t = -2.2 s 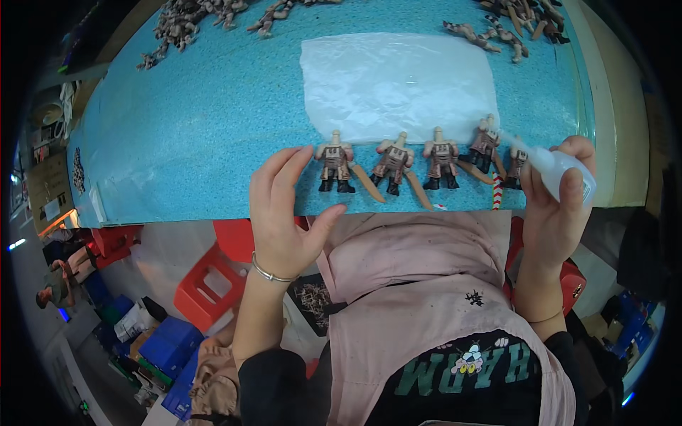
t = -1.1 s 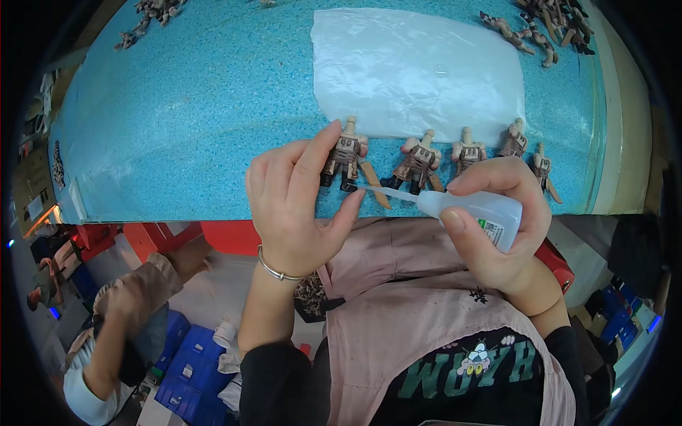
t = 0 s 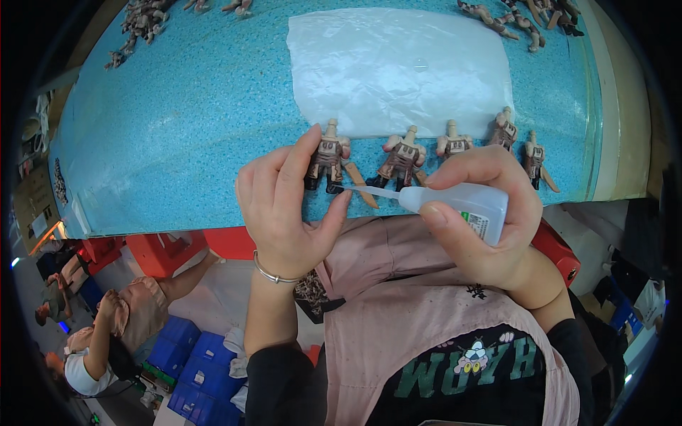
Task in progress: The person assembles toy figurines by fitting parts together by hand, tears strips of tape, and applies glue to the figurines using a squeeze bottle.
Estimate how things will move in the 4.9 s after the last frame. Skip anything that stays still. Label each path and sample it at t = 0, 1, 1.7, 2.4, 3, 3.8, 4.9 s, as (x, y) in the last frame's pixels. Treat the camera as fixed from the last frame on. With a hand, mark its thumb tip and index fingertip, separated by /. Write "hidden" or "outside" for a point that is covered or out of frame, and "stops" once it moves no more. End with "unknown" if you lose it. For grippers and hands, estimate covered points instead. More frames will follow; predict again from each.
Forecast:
clear squeeze glue bottle: (462, 209) (514, 219) (552, 228) (556, 223) (566, 219) (578, 214) (598, 234)
left hand: (339, 192)/(318, 132) (334, 193)/(307, 133) (331, 191)/(303, 133) (324, 190)/(294, 134) (320, 189)/(291, 133) (314, 192)/(283, 135) (316, 189)/(276, 135)
right hand: (420, 216)/(437, 181) (481, 220)/(496, 194) (522, 228)/(541, 202) (532, 217)/(546, 199) unknown

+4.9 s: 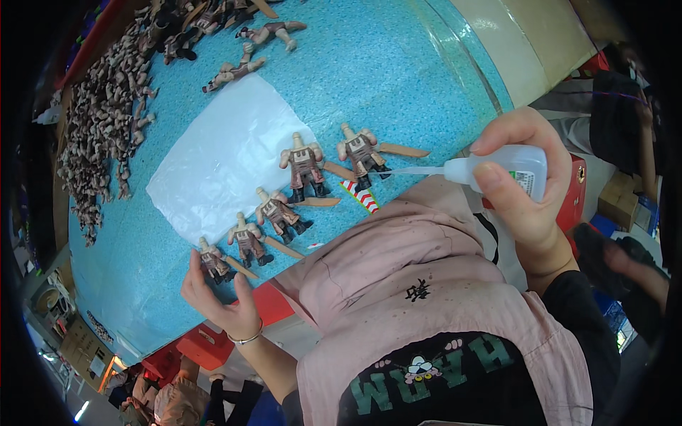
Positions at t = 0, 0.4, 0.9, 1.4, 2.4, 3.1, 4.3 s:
clear squeeze glue bottle: (503, 173) (502, 173) (472, 178) (433, 186) (254, 266) outside outside
left hand: (240, 271)/(194, 253) (239, 270)/(193, 253) (237, 269)/(191, 252) (245, 265)/(198, 245) (250, 264)/(202, 240) (207, 392)/(148, 322) unknown

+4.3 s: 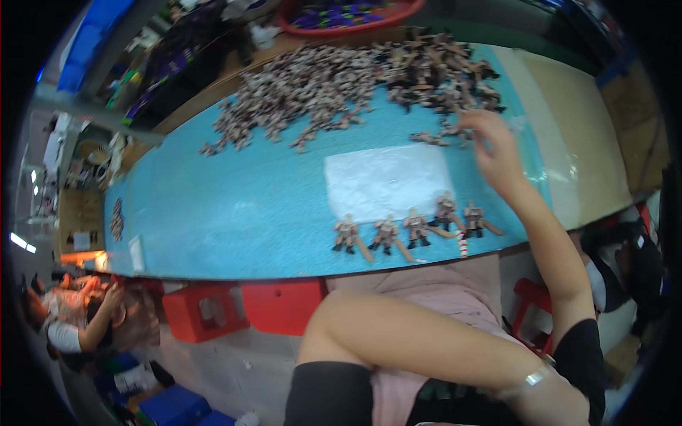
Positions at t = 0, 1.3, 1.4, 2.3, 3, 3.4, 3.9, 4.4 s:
aproned figurine with sword: (346, 233) (336, 243) (334, 244) (377, 282) (395, 283) (396, 278) (396, 275) (395, 288)
small slim toy figure: (428, 138) (474, 169) (463, 163) (438, 212) (396, 291) (397, 289) (394, 288) (386, 294)
right hand: (473, 136)/(463, 127) (467, 175)/(471, 162) (455, 170)/(457, 158) (445, 212)/(430, 208) (407, 303)/(400, 283) (409, 300)/(402, 280) (406, 298)/(398, 279) (409, 303)/(403, 278)

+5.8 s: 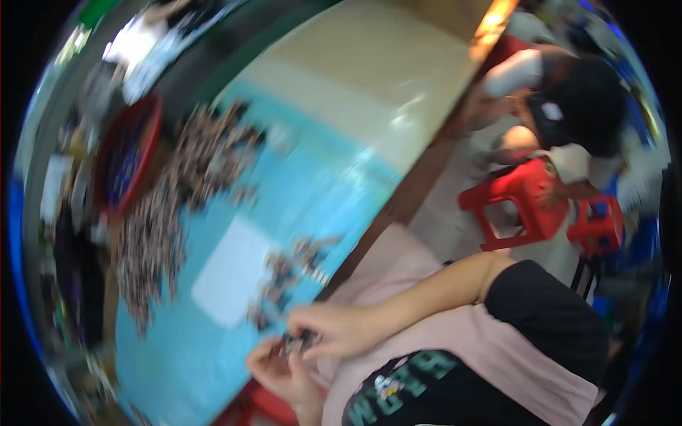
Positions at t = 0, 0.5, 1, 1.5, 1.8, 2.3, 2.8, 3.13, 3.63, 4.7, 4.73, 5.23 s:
aproned figurine with sword: (298, 342) (305, 325) (302, 335) (296, 331) (275, 330) (265, 331) (214, 346) (165, 372) (165, 379) stops
aproned figurine with sword: (259, 316) (259, 316) (259, 316) (259, 316) (259, 316) (259, 316) (259, 316) (259, 316) (259, 316) (264, 323) (264, 324) (285, 336)
small slim toy figure: (309, 348) (309, 333) (309, 341) (305, 336) (285, 335) (275, 332) (222, 346) (171, 374) (169, 379) stops
small slim toy figure: (179, 256) (179, 256) (179, 256) (179, 256) (179, 256) (179, 256) (179, 256) (180, 259) (196, 219) (232, 257) (231, 256) (274, 334)
left hand: (294, 351)/(269, 342) (318, 348)/(299, 319) (325, 351)/(304, 324) (322, 346)/(301, 320) (303, 345)/(282, 324) (291, 347)/(269, 324) (236, 353)/(216, 341) (177, 372)/(162, 369) (266, 339)/(241, 312) (284, 341)/(250, 319) (284, 341)/(249, 320) (306, 350)/(264, 323)
right hand: (309, 358)/(299, 337) (320, 339)/(288, 315) (324, 337)/(298, 324) (321, 331)/(294, 319) (306, 330)/(271, 314) (294, 330)/(262, 315) (256, 290)/(235, 283) (190, 247)/(183, 249) (202, 216)/(193, 217) (236, 259)/(229, 252) (235, 258)/(228, 252) (285, 330)/(276, 329)

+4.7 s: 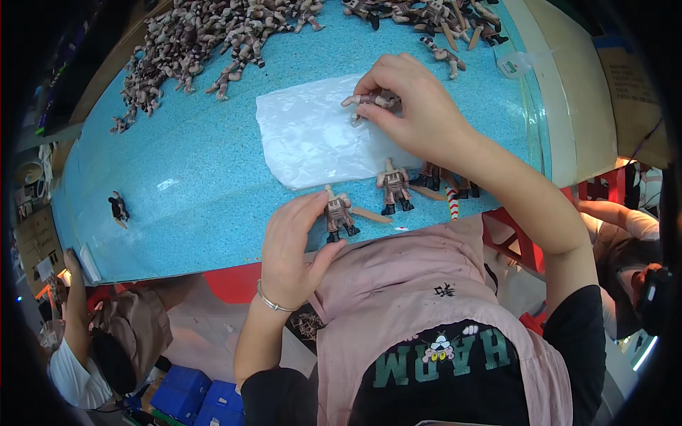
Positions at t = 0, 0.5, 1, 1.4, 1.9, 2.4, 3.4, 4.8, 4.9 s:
aproned figurine with sword: (338, 212) (361, 246) (361, 247) (362, 246) (363, 246) (360, 247) (411, 275) (230, 182) (230, 194)
small slim toy figure: (369, 103) (375, 246) (362, 259) (363, 258) (360, 256) (356, 253) (398, 276) hidden hidden
left hand: (337, 245)/(324, 197) (367, 274)/(342, 213) (369, 276)/(346, 216) (370, 275)/(351, 223) (357, 267)/(353, 232) (349, 254)/(348, 236) (404, 281)/(393, 247) (262, 195)/(259, 167) (257, 202)/(251, 177)
right hand: (366, 108)/(365, 94) (393, 249)/(373, 237) (383, 266)/(367, 246) (383, 269)/(367, 249) (381, 267)/(367, 247) (377, 267)/(361, 243) (408, 294)/(409, 275) (256, 190)/(234, 151) (248, 198)/(227, 161)

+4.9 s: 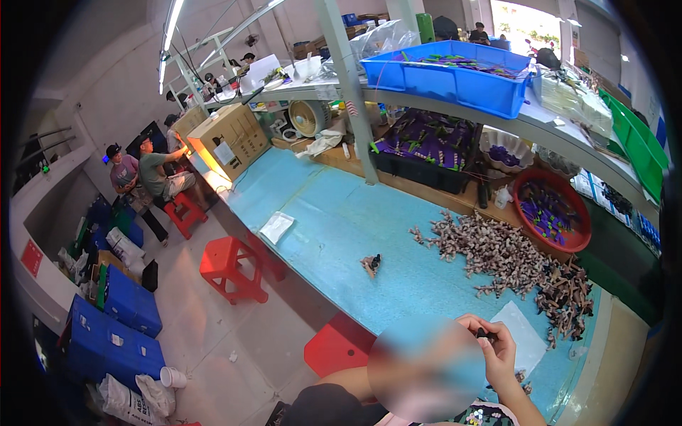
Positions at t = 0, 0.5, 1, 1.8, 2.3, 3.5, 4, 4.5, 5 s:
aproned figurine with sword: (484, 334) (471, 343) (477, 349) (375, 252) (374, 256) (374, 256) (374, 256) hidden hidden
small slim toy figure: hidden (473, 348) (479, 355) (372, 256) hidden hidden hidden hidden hidden
red plastic stool: (338, 348) (338, 348) (338, 348) (338, 348) (338, 348) (308, 332) (289, 331) stops
left hand: (480, 343)/(481, 335) (472, 351)/(473, 342) (475, 359)/(476, 347) (372, 259)/(373, 241) (396, 321)/(393, 301) (304, 365)/(300, 380) (277, 380)/(275, 390) (278, 161)/(276, 163) (276, 147)/(278, 149)
right hand: (478, 340)/(481, 324) (469, 348)/(472, 333) (473, 359)/(477, 339) (456, 377)/(472, 350) (462, 373)/(469, 348) (447, 369)/(434, 340) (322, 300)/(314, 287) (307, 246)/(312, 231) (302, 250)/(308, 236)

